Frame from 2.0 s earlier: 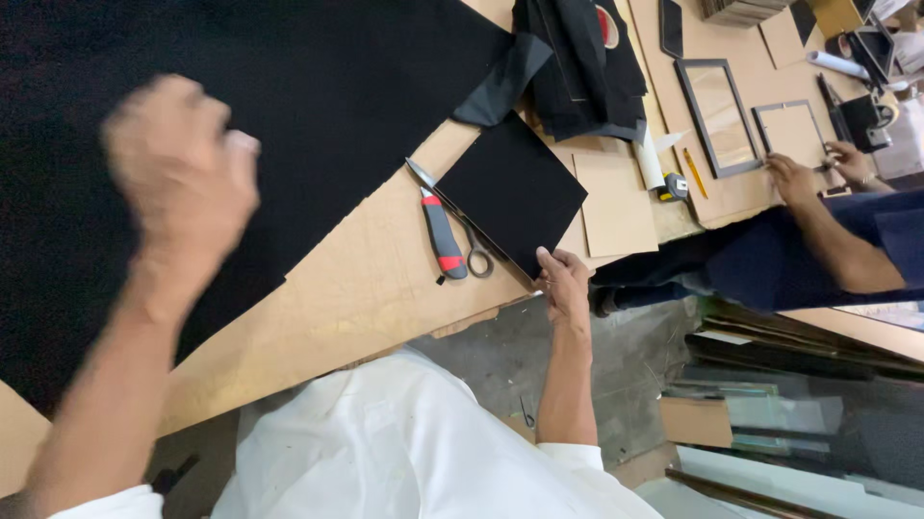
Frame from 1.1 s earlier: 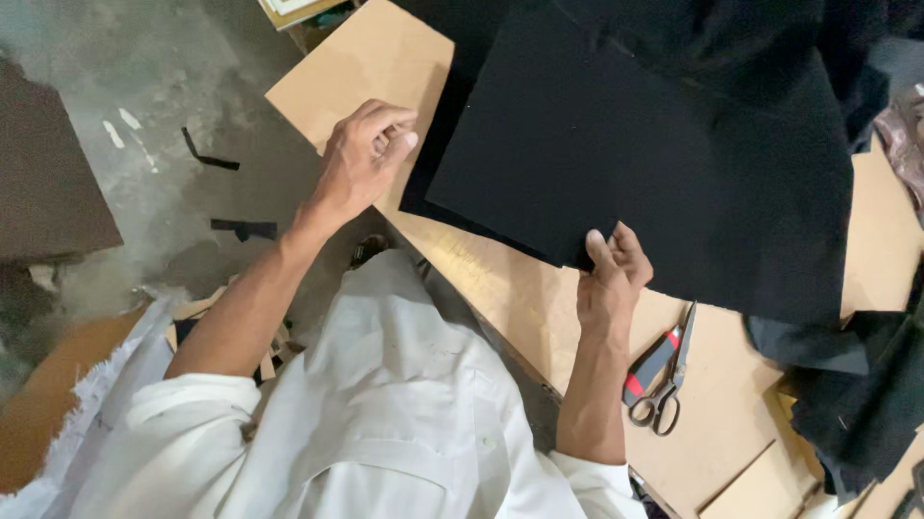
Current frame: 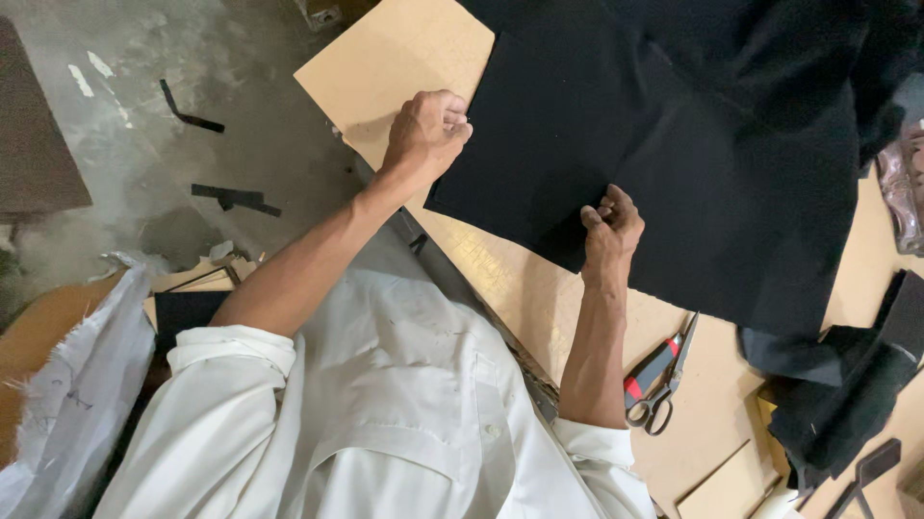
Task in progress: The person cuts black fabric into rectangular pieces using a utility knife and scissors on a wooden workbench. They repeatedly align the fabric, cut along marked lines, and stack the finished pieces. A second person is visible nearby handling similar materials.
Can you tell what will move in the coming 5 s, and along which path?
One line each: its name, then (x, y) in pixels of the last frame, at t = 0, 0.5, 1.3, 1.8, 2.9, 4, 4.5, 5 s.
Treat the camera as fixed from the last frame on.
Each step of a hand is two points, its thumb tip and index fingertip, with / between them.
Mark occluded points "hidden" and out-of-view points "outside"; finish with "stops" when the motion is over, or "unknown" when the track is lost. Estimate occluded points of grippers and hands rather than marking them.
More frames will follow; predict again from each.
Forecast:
black square template board: (534, 159) (533, 151) (541, 158) (535, 135) stops
large black fabric sheet: (693, 123) (693, 123) (693, 123) hidden (772, 99) stops
left hand: (465, 124)/(462, 106) (467, 134)/(464, 109) (476, 148)/(471, 121) unknown
right hand: (587, 211)/(604, 185) (591, 215)/(607, 188) (596, 220)/(613, 195) (715, 176)/(730, 166) (711, 261)/(746, 247) (587, 179)/(621, 156) stops

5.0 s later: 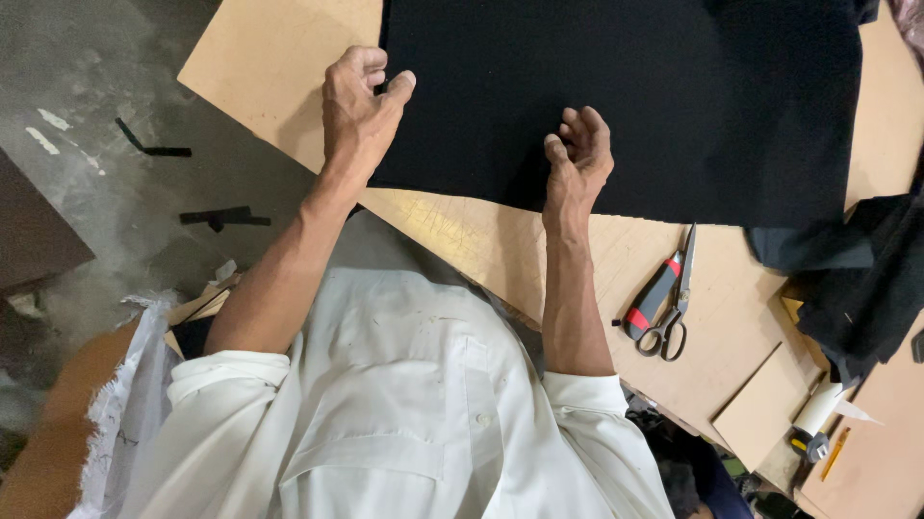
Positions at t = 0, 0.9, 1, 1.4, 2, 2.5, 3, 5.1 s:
red and grey utility knife: (653, 297) (653, 297) (653, 297) (653, 297) (660, 303) (602, 89) (598, 67) (673, 222)
left hand: (407, 80)/(381, 55) (406, 76)/(398, 53) (390, 62)/(377, 39) (364, 96)/(360, 73) (452, 106)/(448, 66) (544, 80)/outside (531, 86)/outside (465, 6)/outside
right hand: (551, 138)/(582, 108) (663, 335)/(675, 323) (664, 333)/(680, 324) (682, 314)/(699, 303) (662, 301)/(661, 294) (595, 112)/(626, 67) (590, 90)/(618, 46) (647, 240)/(675, 204)

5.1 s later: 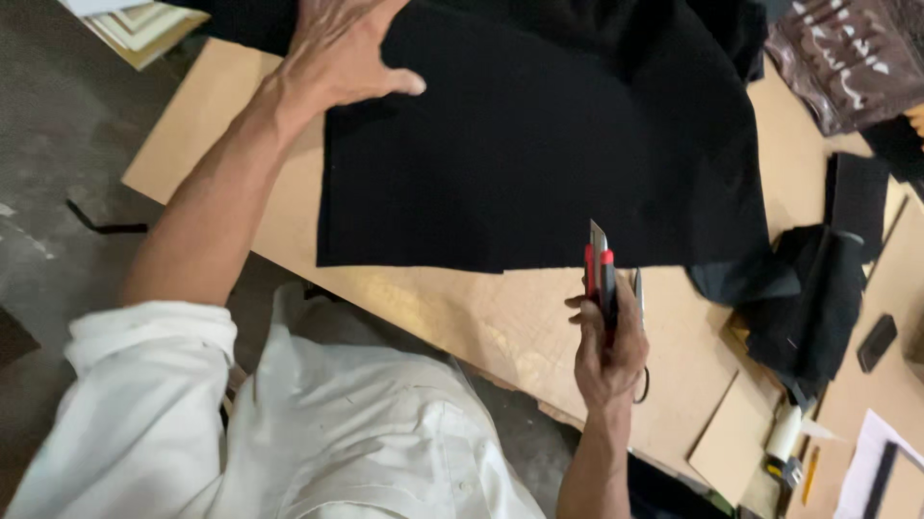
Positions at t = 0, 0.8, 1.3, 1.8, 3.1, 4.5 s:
red and grey utility knife: (601, 281) (334, 95) (337, 104) (411, 53) (374, 75) (536, 111)
left hand: (400, 96)/outside (292, 45)/(330, 32) (286, 55)/(330, 36) (305, 46)/outside (334, 86)/(336, 33) (323, 97)/(324, 43)
right hand: (582, 297)/(601, 264) (337, 124)/(339, 68) (336, 138)/(336, 72) (396, 85)/(393, 53) (391, 76)/(379, 51) (567, 117)/(546, 88)

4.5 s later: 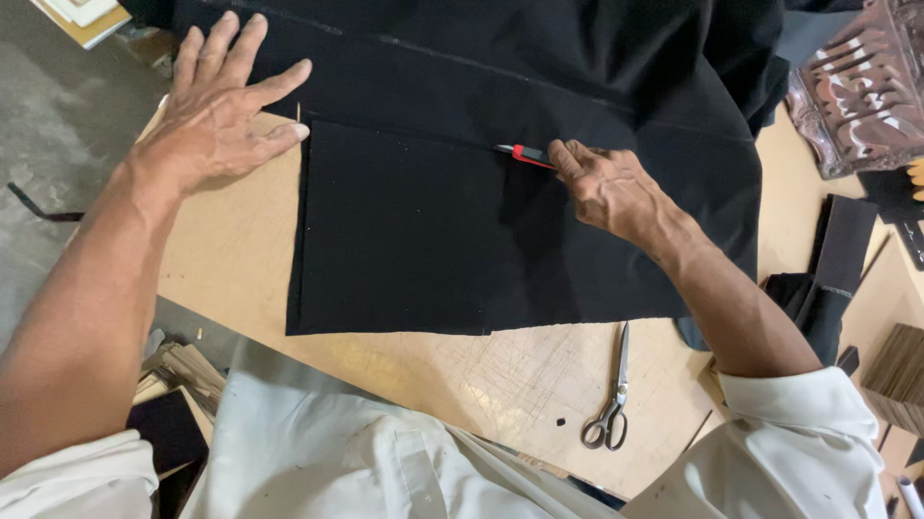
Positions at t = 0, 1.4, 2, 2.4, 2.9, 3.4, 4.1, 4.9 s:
black square template board: (400, 234) (400, 234) (402, 223) (381, 250) (388, 254) (385, 263) (379, 294) (396, 334)
large black fabric sheet: (541, 108) (541, 108) (541, 108) (541, 108) (541, 108) (541, 108) (541, 108) (500, 129)
red and grey utility knife: (540, 157) (604, 370) (596, 378) stops
black fabric piece: hidden hidden (397, 234) (377, 261) (381, 270) (375, 273) (374, 294) (367, 286)
left hand: (304, 136)/(306, 72) (321, 284)/(264, 241) (321, 297)/(302, 287) (282, 321)/(278, 279) (290, 339)/(282, 318) (462, 140)/(501, 156) (452, 140)/(499, 157) (380, 141)/(405, 111)
right hand: (574, 171)/(554, 140) (584, 387)/(615, 370) (435, 331)/(468, 294) (433, 360)/(464, 324) (455, 335)/(468, 312) (445, 335)/(459, 316) (428, 371)/(442, 346) (401, 424)/(415, 399)

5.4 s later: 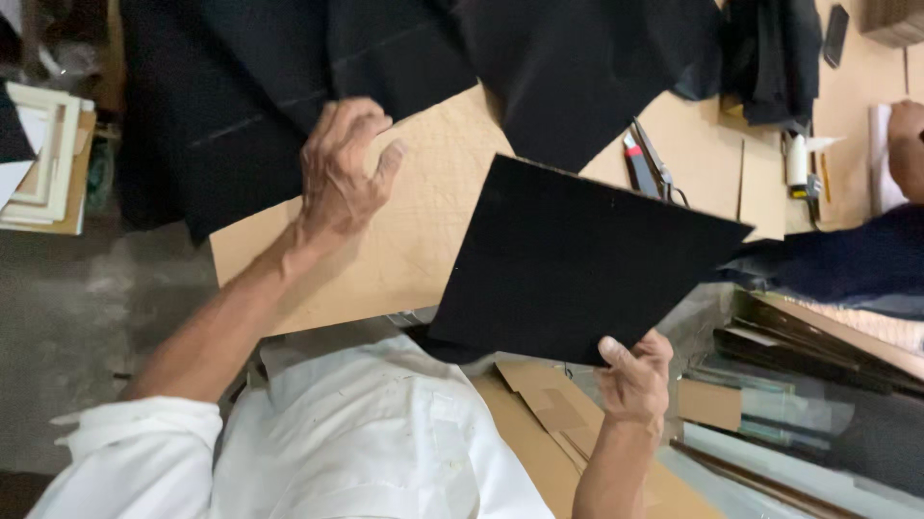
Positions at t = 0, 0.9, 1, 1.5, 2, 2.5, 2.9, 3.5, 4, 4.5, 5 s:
black square template board: (580, 262) (484, 74) (460, 64) (271, 137) (321, 151) stops
large black fabric sheet: (426, 50) outside stops
black fabric piece: (448, 343) (588, 212) (588, 212) (578, 187) (882, 154) outside outside outside (913, 106) outside (913, 143)
left hand: (406, 144)/(389, 127) (511, 117)/(521, 113) (497, 116)/(508, 118) (354, 175)/(334, 176) unknown
right hand: (604, 339)/(607, 316) (686, 135)/(657, 135) (676, 142)/(650, 138) (582, 164)/(592, 131) (800, 174)/(844, 129) (860, 186)/(912, 155) (875, 182)/(916, 154) (891, 171)/(904, 149) (817, 128)/(800, 110) (794, 185)/(828, 132) (817, 189)/(869, 164)

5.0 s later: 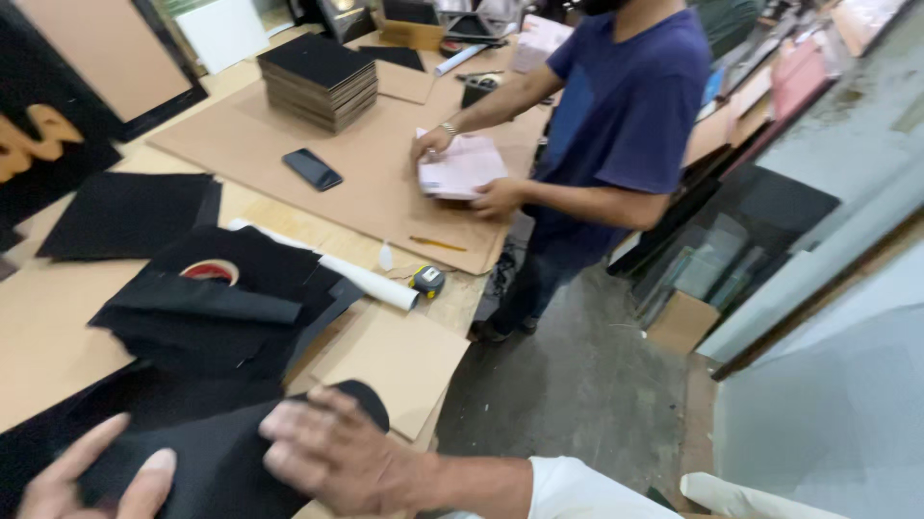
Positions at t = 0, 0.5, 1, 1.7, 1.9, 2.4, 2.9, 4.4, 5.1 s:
black square template board: outside outside hidden hidden hidden hidden hidden outside (329, 401)
black fabric piece: (224, 454) (265, 478) (314, 466) (245, 200) (190, 267) (171, 273) (178, 300) (96, 427) (96, 427)
roll of tape with red core: (209, 274) (209, 274) (209, 274) hidden hidden hidden (218, 245) (138, 389) (138, 389)
left hand: (177, 434)/(143, 415) outside (317, 508)/(305, 485) (223, 225)/(161, 192) (193, 275)/(118, 274) (198, 273)/(127, 285) (221, 328)/(126, 319) outside outside
right hand: (304, 481)/(271, 456) (338, 380)/(313, 380) (230, 324)/(232, 302) (237, 367)/(216, 351) (242, 318)/(224, 309) (249, 315)/(232, 298) (260, 272)/(246, 261) outside (375, 477)/(363, 453)

